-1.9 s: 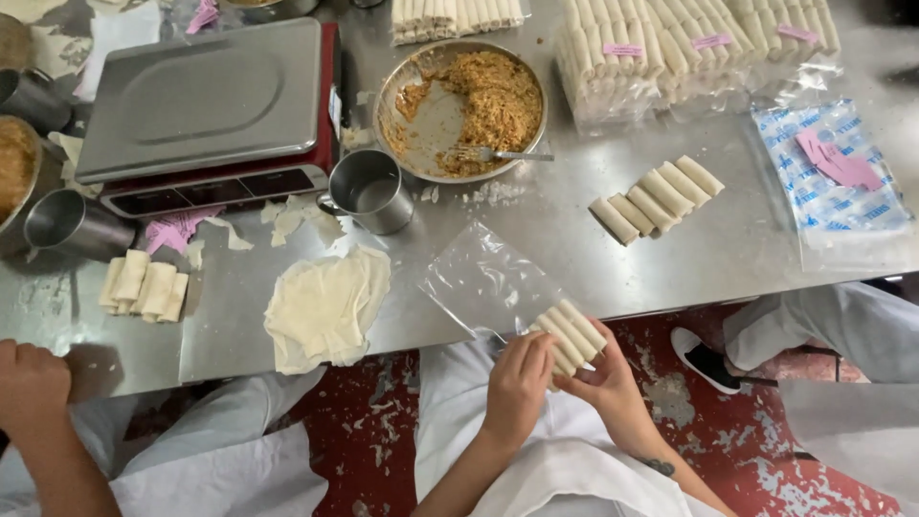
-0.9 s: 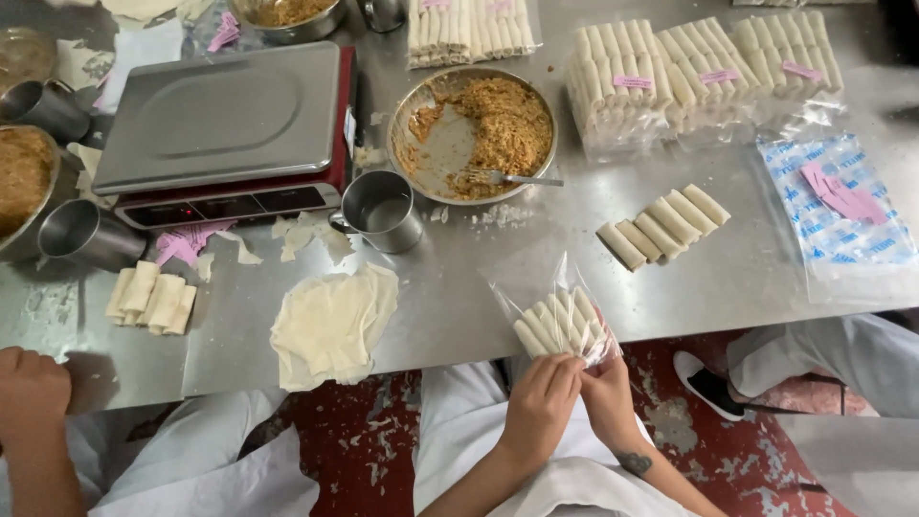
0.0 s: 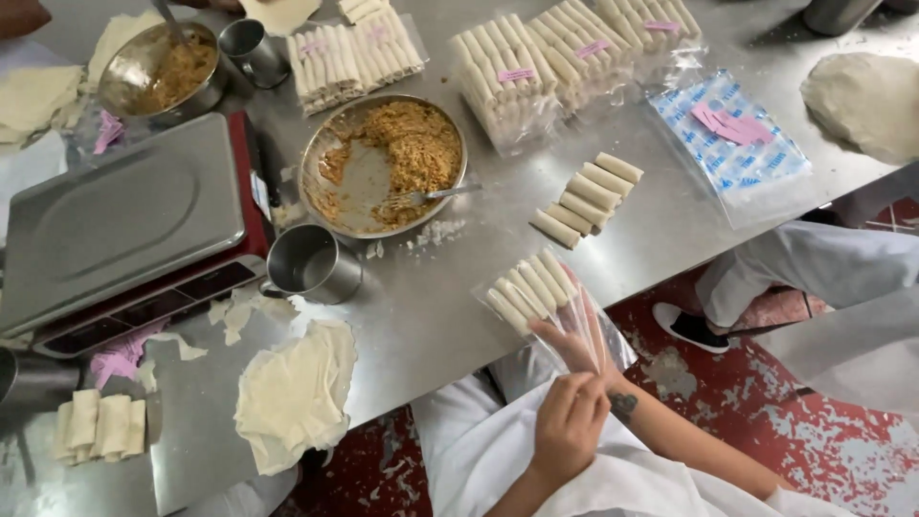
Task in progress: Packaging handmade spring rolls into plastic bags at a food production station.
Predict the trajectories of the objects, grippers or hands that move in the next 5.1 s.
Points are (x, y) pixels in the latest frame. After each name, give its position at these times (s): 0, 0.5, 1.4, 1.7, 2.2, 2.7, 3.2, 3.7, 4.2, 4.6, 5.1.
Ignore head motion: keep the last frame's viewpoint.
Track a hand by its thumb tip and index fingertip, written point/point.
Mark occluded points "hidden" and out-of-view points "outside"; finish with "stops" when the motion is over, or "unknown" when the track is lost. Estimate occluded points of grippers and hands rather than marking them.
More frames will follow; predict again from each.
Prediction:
clear plastic bag: (553, 309) (516, 308) (508, 309) (497, 308) stops
bunch of spring rolls: (531, 290) (487, 290) (479, 294) (472, 289) (463, 290) stops
spring roll: hidden hidden hidden hidden (528, 258) (514, 287) (506, 276) (490, 294) (479, 316) (494, 301) (486, 321)
spring roll: (619, 168) (619, 168) (619, 168) (619, 168) (619, 168) (614, 161) (574, 262) (502, 284) (501, 311) (516, 295) (501, 315)
spring roll: hidden hidden hidden hidden hidden hidden (604, 182) (604, 182) (599, 176) (530, 278) (518, 311)
left hand: (600, 385)/(603, 379) (543, 376)/(552, 366) (541, 357)/(550, 354) (526, 347)/(502, 305) (520, 278)/(508, 258) (515, 277)/(506, 269) (506, 271)/(518, 265) (501, 284)/(506, 270) (491, 298)/(492, 288) (513, 283)/(499, 270) (517, 298)/(503, 286)
right hand: (578, 283)/(530, 275) (491, 323)/(505, 258) (499, 349)/(504, 310) (589, 362)/(582, 380) (531, 261)/(512, 238) (610, 172)/(620, 167) (568, 239)/(552, 259) (516, 291)/(496, 255) (599, 180)/(594, 161) (517, 277)/(515, 259) (532, 265)/(518, 227)

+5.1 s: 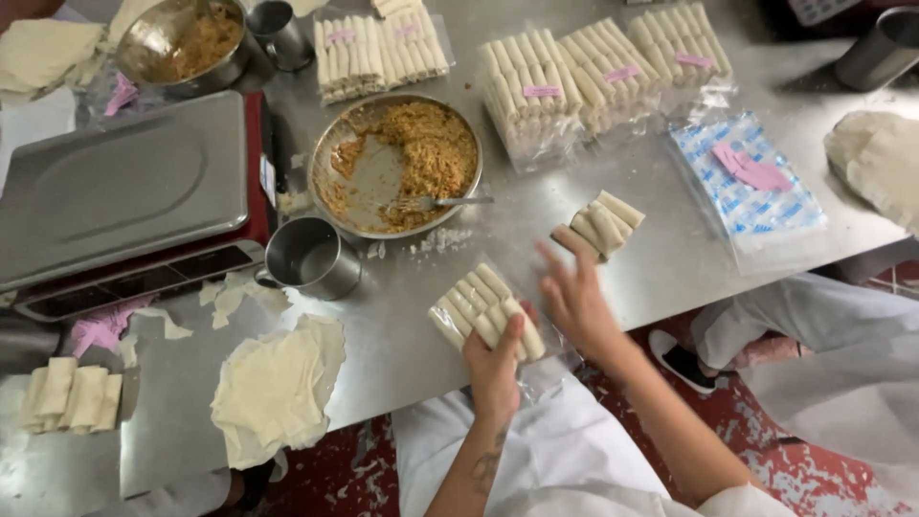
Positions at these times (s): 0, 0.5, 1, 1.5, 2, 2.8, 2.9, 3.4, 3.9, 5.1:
spring roll: (488, 333) (467, 331) (486, 323) (485, 326) (473, 331) (478, 325) (475, 326) (465, 345) (453, 340) (453, 343)
spring roll: (505, 329) (481, 325) (500, 314) (496, 318) (482, 325) (491, 314) (486, 316) (484, 335) (471, 331) (472, 331)
spring roll: (524, 329) (500, 319) (519, 312) (517, 316) (498, 320) (505, 309) (501, 311) (495, 333) (486, 327) (485, 329)
spring roll: hidden (584, 243) (553, 298) (534, 306) (515, 314) (522, 307) (519, 308) (507, 330) (497, 325) (497, 327)
spring roll: hidden hidden hidden hidden (572, 226) (535, 294) (535, 293) (521, 319) (510, 314) (510, 315)
spring roll: (622, 208) (622, 208) (622, 208) (622, 208) (622, 208) (622, 208) (622, 208) (622, 208) (629, 203) (656, 195)
left hand: (523, 314)/(510, 300) (494, 312)/(486, 295) (526, 309)/(509, 297) (526, 309)/(505, 287) (485, 312)/(494, 289) (527, 308)/(492, 288) (522, 308)/(490, 286) (509, 331)/(481, 302) (491, 323)/(471, 301) (493, 325)/(470, 301)
right hand: (543, 283)/(534, 242) (594, 252)/(585, 240) (547, 284)/(529, 276) (531, 310)/(524, 272) (582, 236)/(562, 227) (529, 299)/(512, 260) (530, 300)/(518, 256) (580, 217)/(573, 186) (595, 222)/(582, 204) (597, 222)/(604, 224)

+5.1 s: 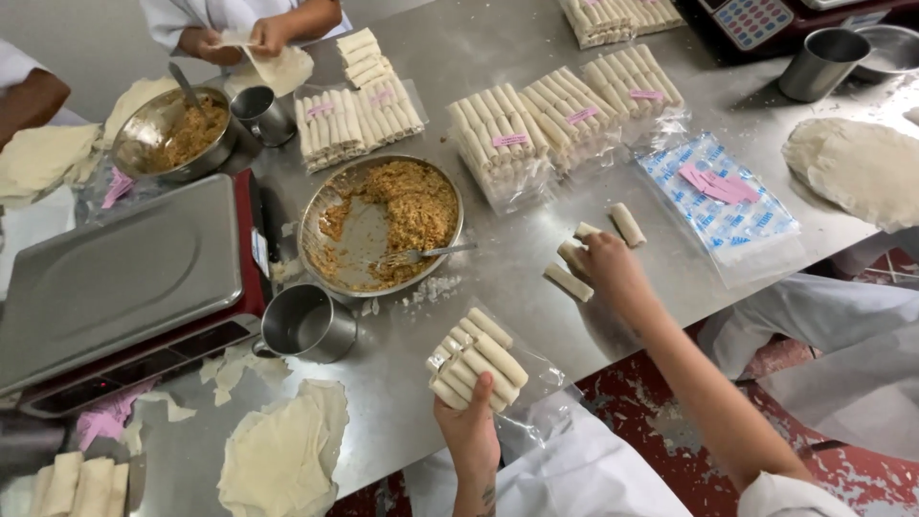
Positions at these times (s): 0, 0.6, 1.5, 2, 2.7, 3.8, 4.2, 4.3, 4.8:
bunch of spring rolls: (465, 339) (465, 339) (465, 339) (465, 339) (465, 339) (465, 339) (465, 339) (465, 339) (458, 357)
spring roll: (448, 395) (458, 378) (460, 381) (455, 388) (466, 393) (598, 504) (553, 443) (540, 437) (491, 415)
spring roll: (461, 385) (470, 371) (473, 373) (467, 378) (480, 383) (594, 485) (563, 435) (550, 428) (500, 402)
spring roll: (475, 379) (483, 365) (486, 366) (482, 372) (494, 373) (593, 467) (575, 426) (576, 437) (509, 391)
spring roll: (490, 373) (498, 361) (500, 363) (499, 371) (509, 368) (591, 451) (585, 417) (578, 422) (516, 381)
spring roll: (501, 360) (511, 354) (511, 355) (510, 363) (521, 358) (590, 437) (594, 407) (584, 411) (522, 370)
spring roll: (573, 257) (521, 337) (517, 343) (522, 347) (532, 342) (590, 423) (603, 399) (590, 400) (530, 360)
left hand: (485, 373)/(461, 350) (497, 357)/(477, 337) (508, 358)/(479, 338) (504, 364)/(477, 345) (503, 362)/(478, 340) (537, 434)/(539, 424) (555, 452)/(567, 448) (557, 437)/(564, 430) (555, 432)/(557, 421)
right hand: (577, 256)/(585, 256) (527, 339)/(504, 317) (523, 359)/(505, 312) (524, 359)/(506, 314) (537, 355)/(530, 314) (617, 499)/(580, 423) (582, 461)/(593, 391) (581, 467)/(584, 396) (520, 417)/(523, 357)

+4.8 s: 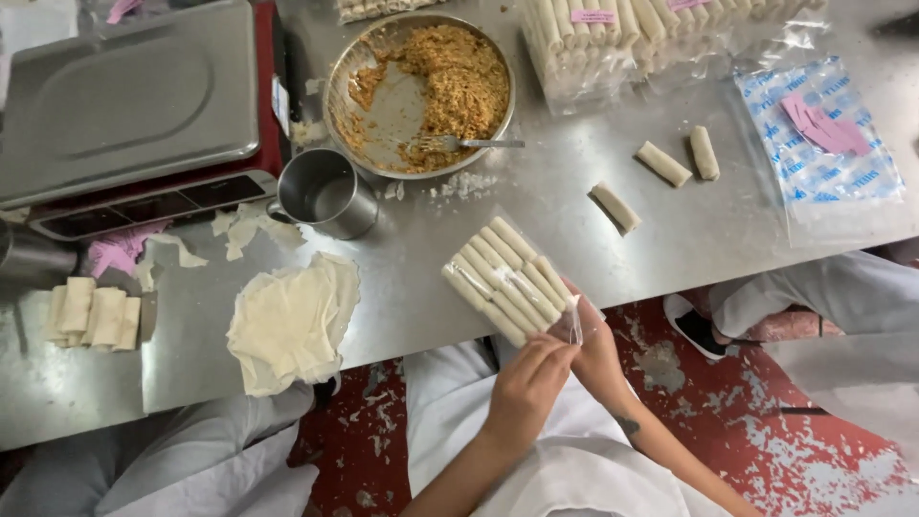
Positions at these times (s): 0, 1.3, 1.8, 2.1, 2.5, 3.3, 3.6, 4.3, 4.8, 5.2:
clear plastic bag: (511, 284) (513, 289) (511, 287) (512, 287) (511, 288) (506, 283) (503, 283) (501, 280) (535, 327) (217, 142)
bunch of spring rolls: (488, 260) (482, 256) (477, 255) (477, 256) (477, 257) (472, 254) (476, 257) (478, 256) (498, 315) (184, 134)
spring roll: (504, 325) (510, 343) (514, 340) (514, 342) (514, 341) (509, 335) (510, 335) (504, 332) (400, 275) (311, 226)
spring roll: (556, 279) (552, 289) (555, 287) (555, 286) (555, 285) (547, 276) (546, 277) (545, 278) (535, 274) (527, 271)
left hand: (570, 354)/(575, 345) (533, 267)/(528, 250) (548, 289)/(562, 274) (554, 289)/(562, 283) (554, 289)/(564, 281) (525, 298)/(536, 279) (526, 283)/(525, 253) (523, 284)/(521, 252) (357, 302)/(355, 280) (358, 308)/(342, 290)
right hand: (533, 333)/(548, 275) (568, 330)/(573, 300) (570, 329)/(570, 303) (564, 329)/(566, 303) (562, 334)/(557, 312) (561, 339)/(565, 352) (551, 343)/(558, 361) (550, 354)/(535, 338) (592, 317)/(556, 294) (239, 109)/(223, 107)

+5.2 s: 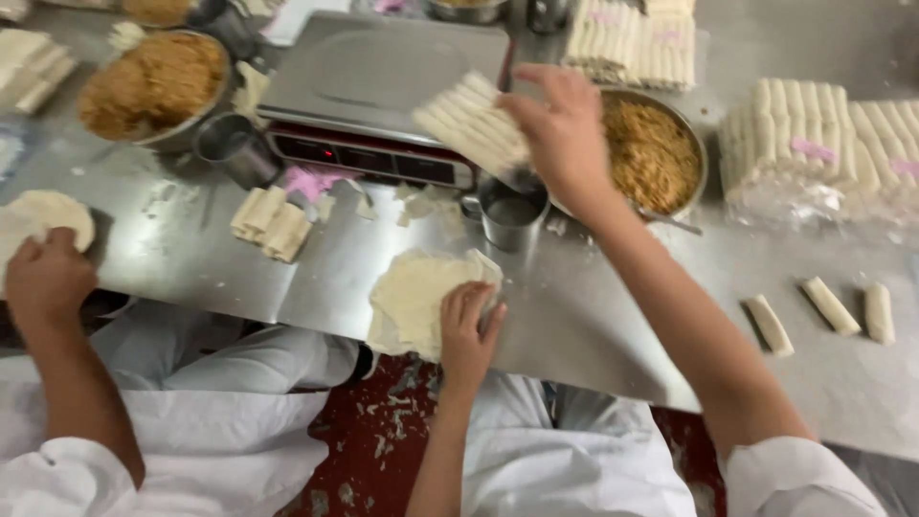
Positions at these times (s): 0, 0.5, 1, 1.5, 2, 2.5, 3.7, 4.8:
clear plastic bag: (477, 126) (430, 100) (430, 100) (629, 331) (629, 316) (631, 322) (631, 322) (616, 325)
bunch of spring rolls: (457, 111) (412, 85) (412, 85) (613, 324) (612, 284) stops
pink paper label: hidden hidden hidden hidden hidden outside (642, 414) (636, 332)
left hand: (505, 307)/(495, 285) (507, 304)/(492, 284) (506, 303)/(493, 284) (533, 297)/(525, 275) (659, 367)/(642, 301) (663, 450)/(656, 377) (649, 398)/(645, 394) (591, 434)/(589, 427)
right hand: (510, 108)/(502, 103) (489, 137)/(496, 77) (463, 117)/(450, 70) (652, 292)/(646, 288) outside outside (634, 428)/(631, 431) (629, 372)/(624, 358)

